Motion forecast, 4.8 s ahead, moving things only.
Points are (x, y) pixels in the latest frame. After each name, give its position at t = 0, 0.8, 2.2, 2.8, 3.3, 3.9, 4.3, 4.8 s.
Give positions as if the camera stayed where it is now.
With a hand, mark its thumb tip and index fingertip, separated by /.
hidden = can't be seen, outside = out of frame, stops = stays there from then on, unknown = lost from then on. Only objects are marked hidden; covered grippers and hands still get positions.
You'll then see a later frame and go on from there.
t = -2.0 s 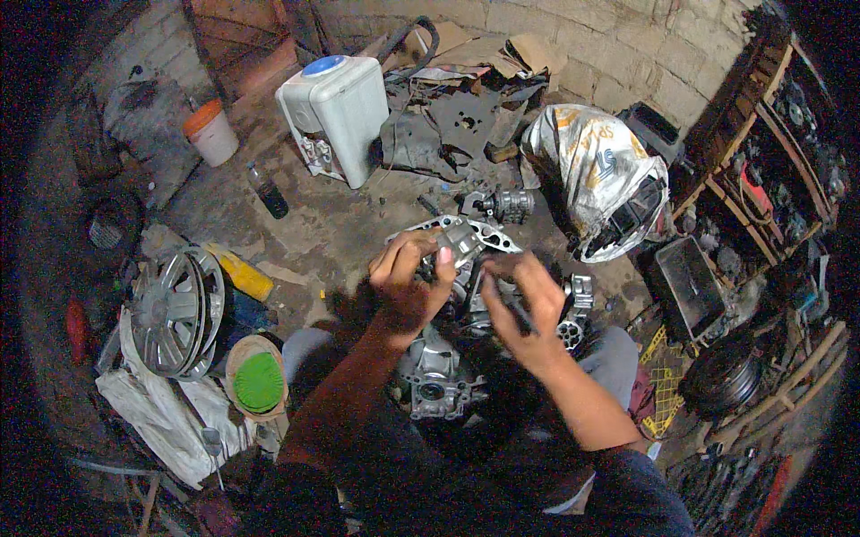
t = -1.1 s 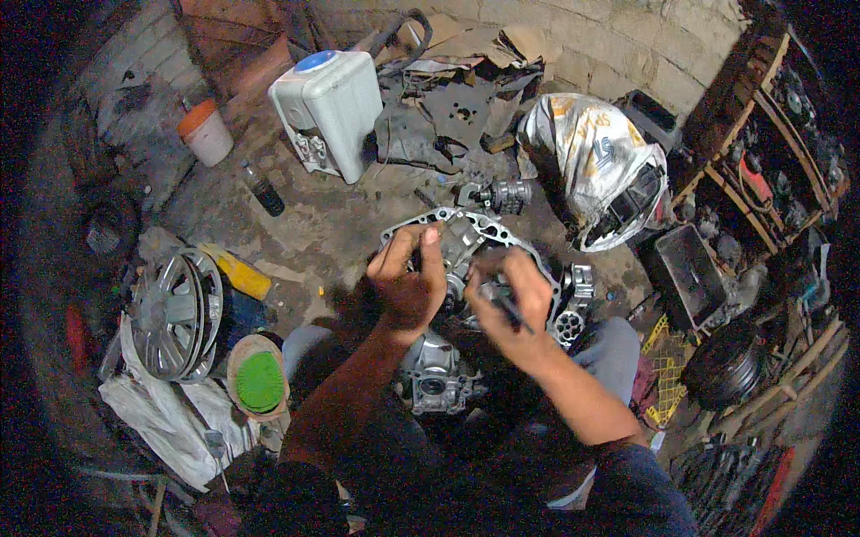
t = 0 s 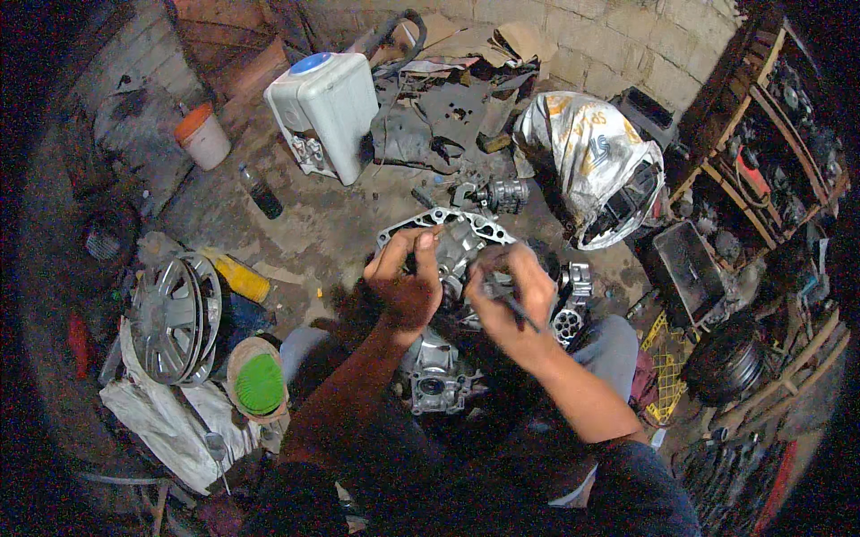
silver cylindrical metal compressor block with round bores: (454, 254) (457, 255) (450, 269) (448, 271) (448, 273) (442, 285) (439, 285) (449, 286)
thin dark metal scraping tool: (512, 306) (503, 308) (509, 269) (490, 303) (502, 279) (513, 264) (503, 284) (508, 291)
left hand: (422, 233)/(425, 235) (422, 233)/(430, 233) (424, 213)/(444, 236) (425, 221)/(451, 244) (423, 216)/(451, 239) (424, 232)/(445, 246) (427, 228)/(445, 244) (441, 234)/(454, 251)
right hand: (479, 275)/(489, 262) (475, 280)/(488, 266) (478, 261)/(486, 249) (464, 295)/(473, 276) (461, 283)/(470, 272) (467, 270)/(473, 263) (458, 282)/(465, 270) (464, 281)/(475, 274)

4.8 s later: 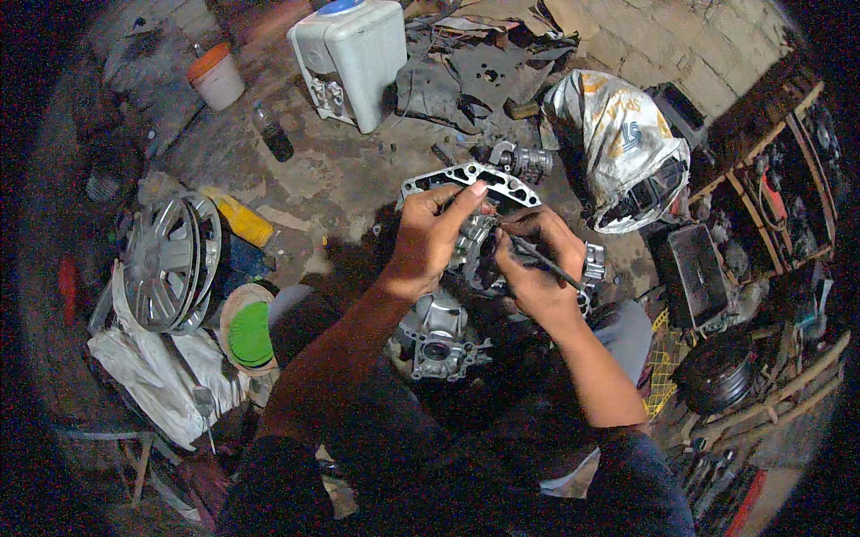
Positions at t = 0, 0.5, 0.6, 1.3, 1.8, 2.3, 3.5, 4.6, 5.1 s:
silver cylindrical metal compressor block with round bores: (478, 247) (477, 248) (475, 247) (472, 247) (476, 247) (478, 249) (470, 247) (452, 289) (463, 287)
thin dark metal scraping tool: (544, 260) (540, 268) (537, 270) (536, 276) (547, 247) (556, 250) (546, 272) hidden hidden
left hand: (478, 190)/(488, 210) (481, 190)/(490, 210) (480, 190)/(490, 210) (479, 189)/(488, 212) (473, 184)/(486, 208) (477, 188)/(490, 212) (458, 184)/(478, 209) (411, 221)/(404, 224) (447, 245)/(448, 235)
right hand: (497, 244)/(511, 237) (496, 252)/(510, 242) (494, 252)/(509, 241) (489, 253)/(505, 245) (495, 238)/(510, 237) (503, 242)/(520, 239) (504, 257)/(518, 245) (507, 291)/(518, 275) (457, 317)/(479, 266)

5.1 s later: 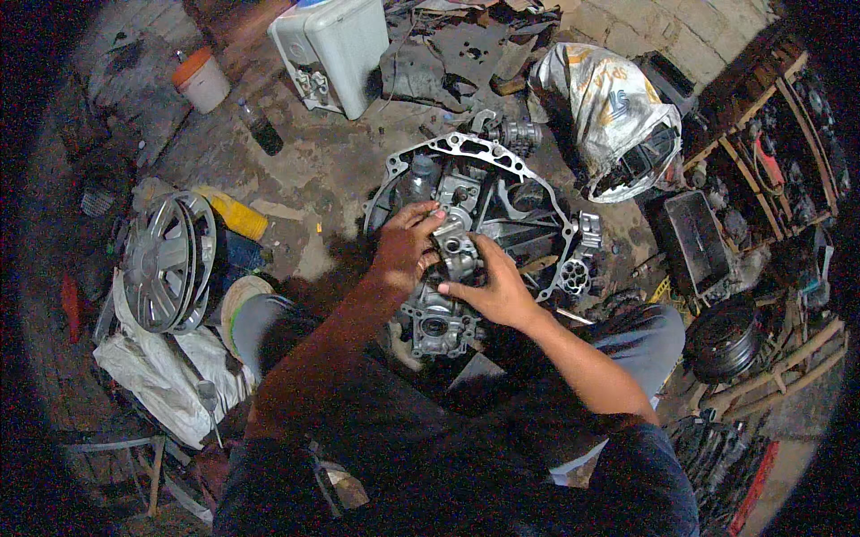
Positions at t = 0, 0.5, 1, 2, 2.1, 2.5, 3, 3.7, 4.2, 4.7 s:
left hand: (436, 216)/(438, 207) (430, 228)/(435, 234) (448, 254)/(442, 232) (453, 266)/(438, 245) (453, 266)/(437, 244) (445, 254)/(437, 241) (437, 245)/(439, 241) (439, 254)/(432, 233) (445, 267)/(441, 245) (442, 260)/(441, 245)
right hand: (451, 288)/(470, 235) (483, 258)/(487, 246) (491, 258)/(489, 245) (494, 267)/(496, 248) (494, 268)/(497, 252) (490, 268)/(496, 253) (483, 293)/(498, 255) (477, 269)/(480, 260) (475, 273)/(490, 255) (475, 267)/(494, 245)

